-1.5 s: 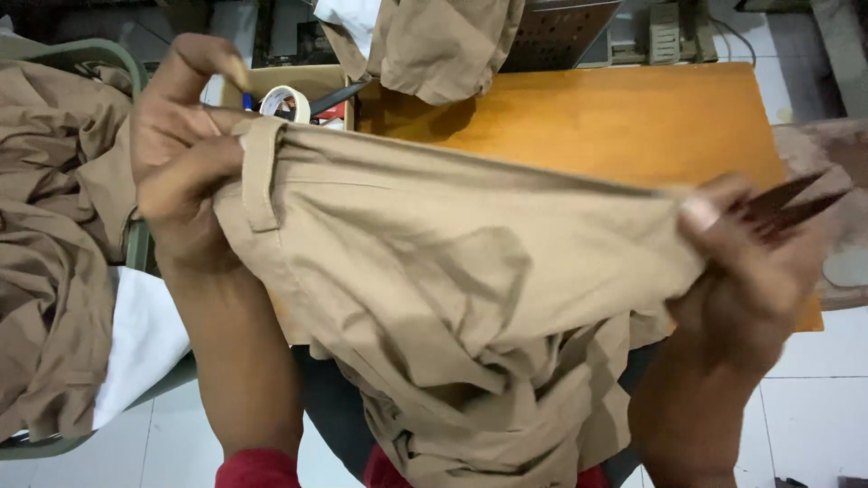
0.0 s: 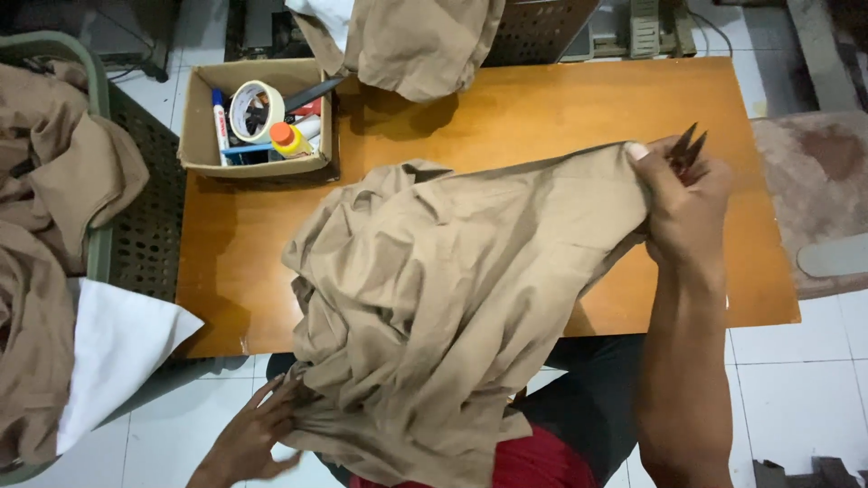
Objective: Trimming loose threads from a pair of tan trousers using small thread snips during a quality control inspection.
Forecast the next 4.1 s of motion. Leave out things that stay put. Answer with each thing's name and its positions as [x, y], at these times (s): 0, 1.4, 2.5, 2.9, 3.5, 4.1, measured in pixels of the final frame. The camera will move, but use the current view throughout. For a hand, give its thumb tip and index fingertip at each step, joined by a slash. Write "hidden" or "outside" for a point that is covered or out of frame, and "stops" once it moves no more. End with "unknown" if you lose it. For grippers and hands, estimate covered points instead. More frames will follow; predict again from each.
tan trousers: [434, 298] [425, 320] [443, 315] [451, 314] [443, 314] [443, 315]
red-handled thread snips: [685, 155] [579, 255] [639, 199] [590, 182] [542, 270] [560, 270]
left hand: [302, 443]/[297, 426] [404, 192]/[367, 225] [412, 288]/[427, 250] [463, 265]/[467, 239] [451, 268]/[453, 238] [469, 263]/[467, 231]
right hand: [636, 144]/[642, 168] [537, 264]/[531, 230] [586, 178]/[585, 214] [551, 160]/[549, 188] [500, 265]/[505, 243] [526, 241]/[524, 240]

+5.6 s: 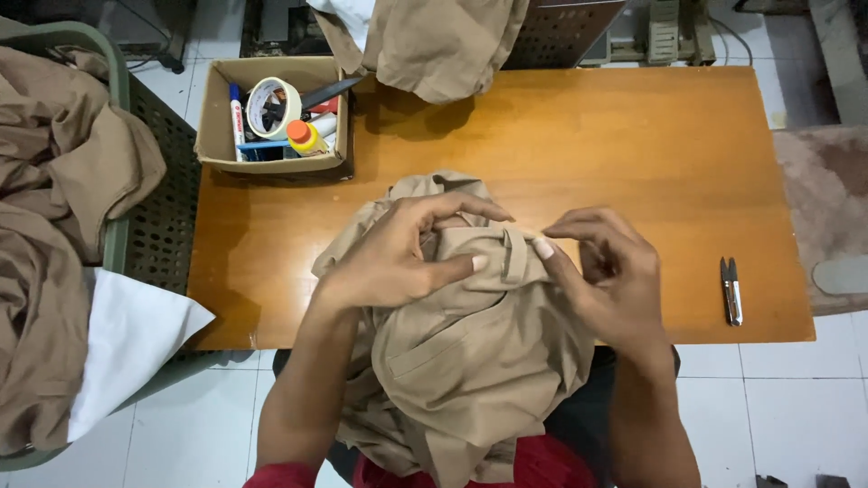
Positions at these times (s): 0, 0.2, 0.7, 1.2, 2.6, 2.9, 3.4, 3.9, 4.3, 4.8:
red-handled thread snips: [599, 260] [584, 289] [604, 283] [599, 280] [589, 277] [583, 285] [573, 303] [574, 312] [590, 296] [603, 288]
left hand: [484, 266]/[511, 214] [490, 268]/[510, 224] [483, 267]/[501, 235] [506, 265]/[526, 235] [511, 268]/[518, 262] [514, 263]/[519, 256] [515, 274]/[525, 274] [519, 278]/[526, 283] [523, 279]/[531, 280] [527, 281]/[531, 275]
right hand: [543, 248]/[541, 237] [525, 270]/[538, 254] [545, 271]/[542, 278] [550, 274]/[545, 281] [538, 267]/[535, 276] [526, 267]/[534, 263] [529, 286]/[535, 263] [551, 284]/[540, 286] [542, 276]/[537, 279] [551, 263]/[544, 269]

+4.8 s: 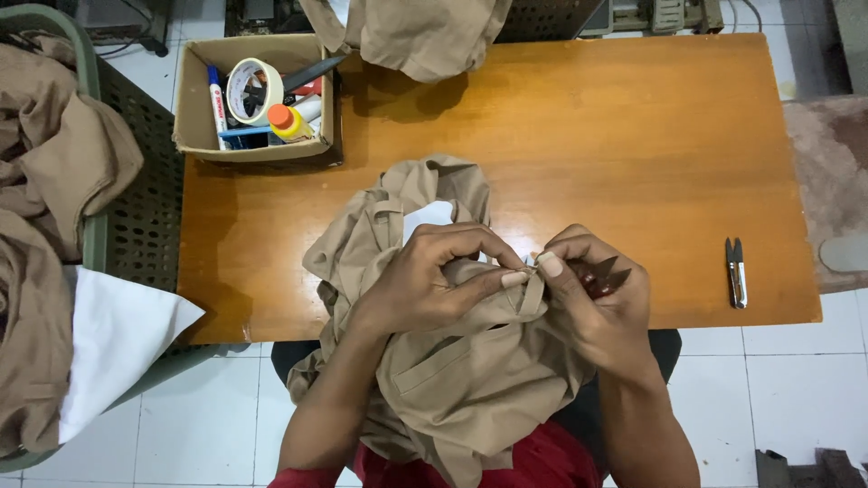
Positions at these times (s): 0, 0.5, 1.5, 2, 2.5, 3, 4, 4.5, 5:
red-handled thread snips: [601, 281] [593, 319] [575, 308] [574, 307] [609, 274] [635, 250] [574, 303] [561, 311] [559, 316]
left hand: [519, 275]/[523, 270] [520, 281]/[524, 270] [519, 282]/[524, 274] [522, 286]/[527, 275] [516, 279]/[523, 269] [514, 265]/[517, 259] [512, 284]/[517, 297] [514, 290]/[519, 304] [514, 292]/[518, 307]
right hand: [546, 255]/[538, 260] [568, 303]/[558, 265] [555, 292]/[551, 274] [555, 290]/[550, 284] [605, 266]/[600, 260] [625, 219]/[621, 211] [551, 302]/[537, 290] [547, 307]/[533, 298] [545, 307]/[529, 299]

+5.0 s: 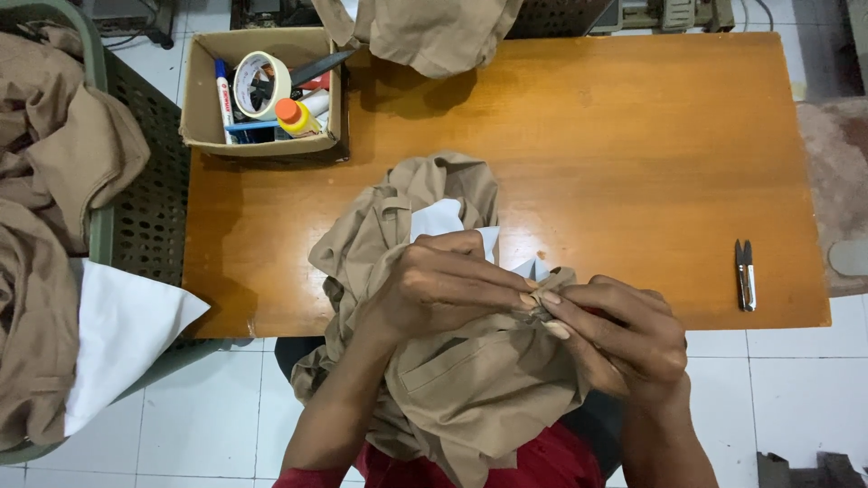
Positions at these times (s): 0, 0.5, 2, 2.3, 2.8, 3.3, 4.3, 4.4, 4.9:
red-handled thread snips: [570, 317] [568, 315] hidden [677, 234] [606, 281] [579, 284] stops
left hand: [524, 292]/[528, 308] [516, 304]/[528, 300] [522, 292]/[531, 297] [519, 278]/[520, 263] [525, 271]/[525, 262] [528, 279]/[533, 266] [529, 279]/[532, 270] [529, 281]/[532, 270] [533, 282]/[539, 273]
right hand: [555, 308]/[539, 300] [548, 312]/[547, 299] [606, 276]/[598, 281] [686, 204]/[663, 221] [595, 266]/[591, 249] [552, 273]/[543, 260] [556, 273]/[543, 268] stops

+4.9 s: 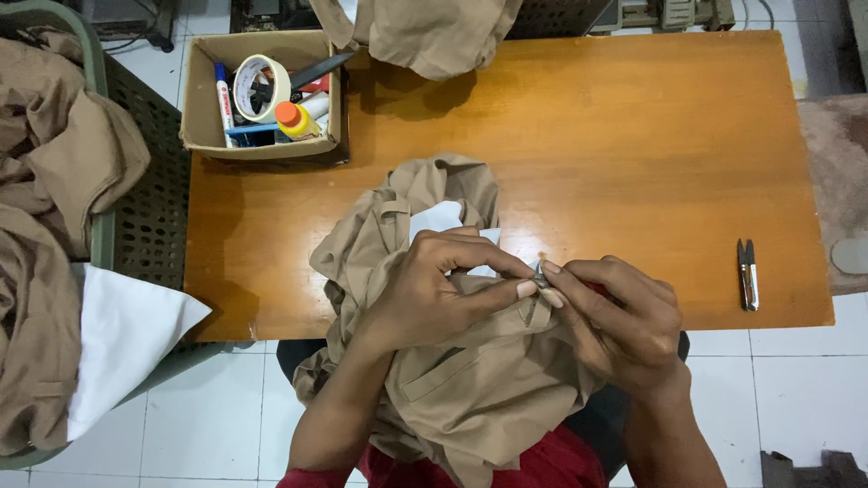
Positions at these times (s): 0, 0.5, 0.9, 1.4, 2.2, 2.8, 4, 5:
tan trousers: [461, 342] [461, 341] [461, 340] [468, 335] [464, 336] [504, 362] [480, 341] [497, 342]
red-handled thread snips: [576, 287] [576, 287] [608, 279] [654, 241] [639, 263] [797, 286] [694, 253] [640, 175]
left hand: [532, 285]/[539, 276] [532, 283]/[539, 277] [530, 280]/[535, 274] [503, 271]/[504, 250] [455, 296]/[471, 254] [451, 309]/[455, 290] [351, 281]/[352, 254] [481, 276]/[490, 300]
right hand: [554, 280]/[543, 271] [552, 277]/[540, 270] [597, 257]/[588, 259] [664, 208]/[647, 211] [597, 255]/[593, 276] [715, 257]/[713, 269] [625, 250]/[636, 264] [576, 168]/[582, 184]

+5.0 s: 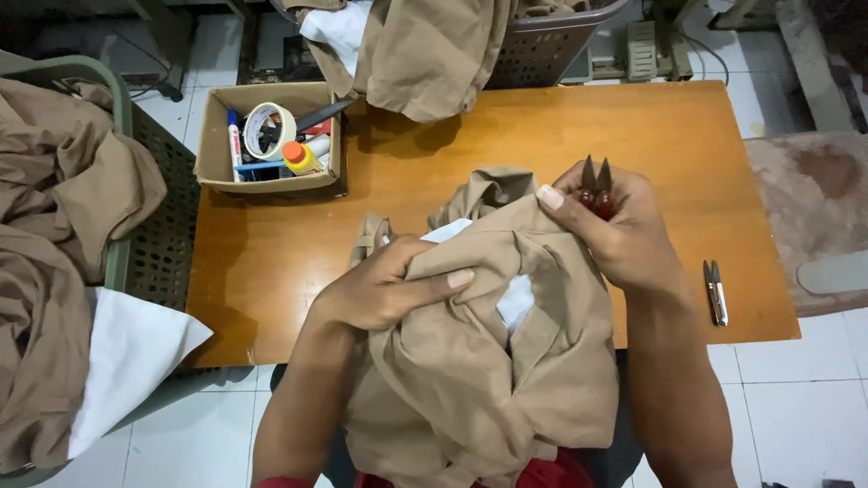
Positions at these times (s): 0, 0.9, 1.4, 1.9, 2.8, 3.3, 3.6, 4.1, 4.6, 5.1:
tan trousers: [481, 339] [456, 336] [447, 341] [442, 340] [451, 338] [452, 337] [451, 338] stops
red-handled thread snips: [595, 194] [648, 223] [541, 207] [558, 262] [571, 295] [565, 321] [565, 320] [549, 280] [588, 277] [559, 276]
left hand: [465, 278]/[474, 300] [340, 267]/[347, 258] [454, 279]/[442, 165] [484, 264]/[473, 273] [466, 261]/[441, 277] [457, 266]/[453, 276] [457, 267]/[448, 285] [420, 255]/[406, 271] [350, 227]/[335, 243] [342, 217]/[334, 230]
right hand: [543, 190]/[550, 203] [585, 236]/[604, 235] [480, 224]/[503, 216] [504, 264]/[508, 226] [517, 284]/[513, 262] [510, 301]/[522, 302] [513, 300]/[524, 300] [517, 296]/[510, 272] [557, 268]/[551, 273] [517, 276]/[518, 274]

